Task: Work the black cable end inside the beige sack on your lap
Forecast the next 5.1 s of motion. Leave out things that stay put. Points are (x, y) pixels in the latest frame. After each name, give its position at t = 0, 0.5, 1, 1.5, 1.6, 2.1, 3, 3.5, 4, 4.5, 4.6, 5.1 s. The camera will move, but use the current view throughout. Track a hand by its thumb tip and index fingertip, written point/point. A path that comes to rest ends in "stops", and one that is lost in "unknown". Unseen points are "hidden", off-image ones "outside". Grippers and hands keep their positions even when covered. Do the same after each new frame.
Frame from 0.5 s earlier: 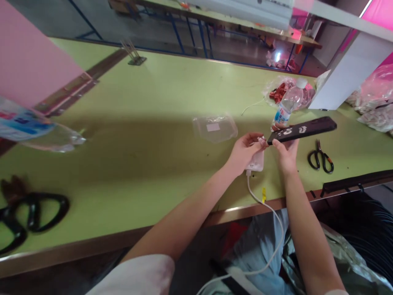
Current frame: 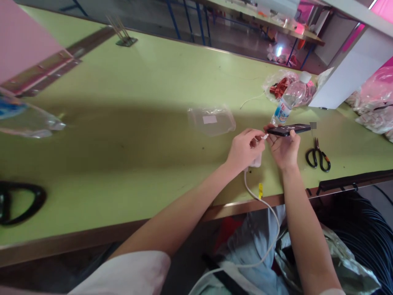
black smartphone: (290, 129) (290, 129) (288, 126) (287, 129) (288, 128) (323, 133) (292, 146) (286, 157) stops
white power bank: (255, 157) (255, 157) (255, 157) (255, 157) (255, 157) (255, 146) (227, 152) stops
short white charging cable: (263, 138) (260, 139) hidden hidden hidden (277, 130) hidden hidden hidden hidden hidden hidden
long white cable with yellow tag: (278, 229) (278, 229) (278, 229) (278, 229) (278, 229) (240, 219) (247, 251) stops
left hand: (262, 140)/(265, 137) (260, 141)/(261, 139) (257, 140)/(261, 139) (259, 137)/(263, 135) (259, 137)/(264, 131) (251, 156)/(253, 138) (271, 161)/(277, 136) (262, 166)/(271, 142) stops
right hand: (290, 130)/(272, 123) (280, 129)/(275, 128) (273, 128)/(274, 130) (273, 128)/(271, 131) (273, 128)/(271, 131) (298, 125)/(308, 121) (274, 146)/(283, 147) (309, 163)/(312, 152) (311, 168)/(313, 154) (291, 166)/(311, 151) (294, 166)/(312, 152) (305, 163)/(309, 155)

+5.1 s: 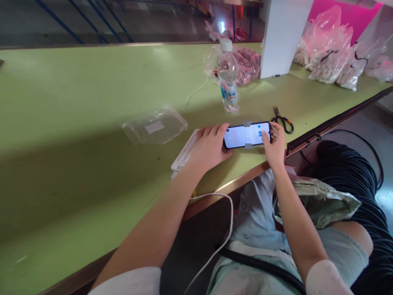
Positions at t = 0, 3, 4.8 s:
black smartphone: (247, 135) (253, 144) (253, 144)
black scissors with orange trim: (281, 120) (322, 224) (310, 225)
beige sack: (319, 203) (327, 214) (319, 213)
thick black cable: (259, 265) outside hidden
left hand: (229, 149)/(228, 125) (296, 216)/(303, 211) unknown
right hand: (266, 131)/(268, 122) (318, 219)/(315, 211) (304, 214)/(301, 219)

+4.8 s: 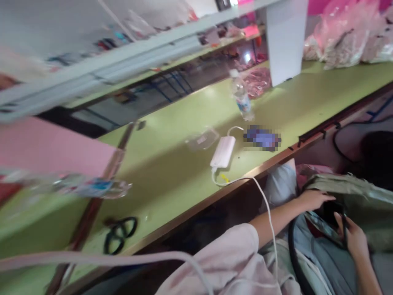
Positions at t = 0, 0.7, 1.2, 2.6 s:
black scissors with orange trim: (344, 225) (339, 222) (338, 225) (334, 217)
beige sack: (350, 209) (345, 206) (345, 205) (339, 191)
thick black cable: hidden (284, 263) (284, 263) (292, 239)
right hand: (334, 212)/(334, 219) (332, 214)/(336, 222) (330, 212)/(332, 224) (327, 218)/(333, 215)

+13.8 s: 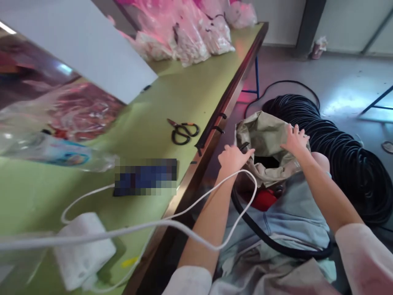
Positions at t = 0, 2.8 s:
beige sack: (269, 149) (264, 162)
left hand: (255, 148)/(237, 148) (226, 166)/(224, 165)
right hand: (278, 145)/(289, 127) (266, 154)/(267, 152)

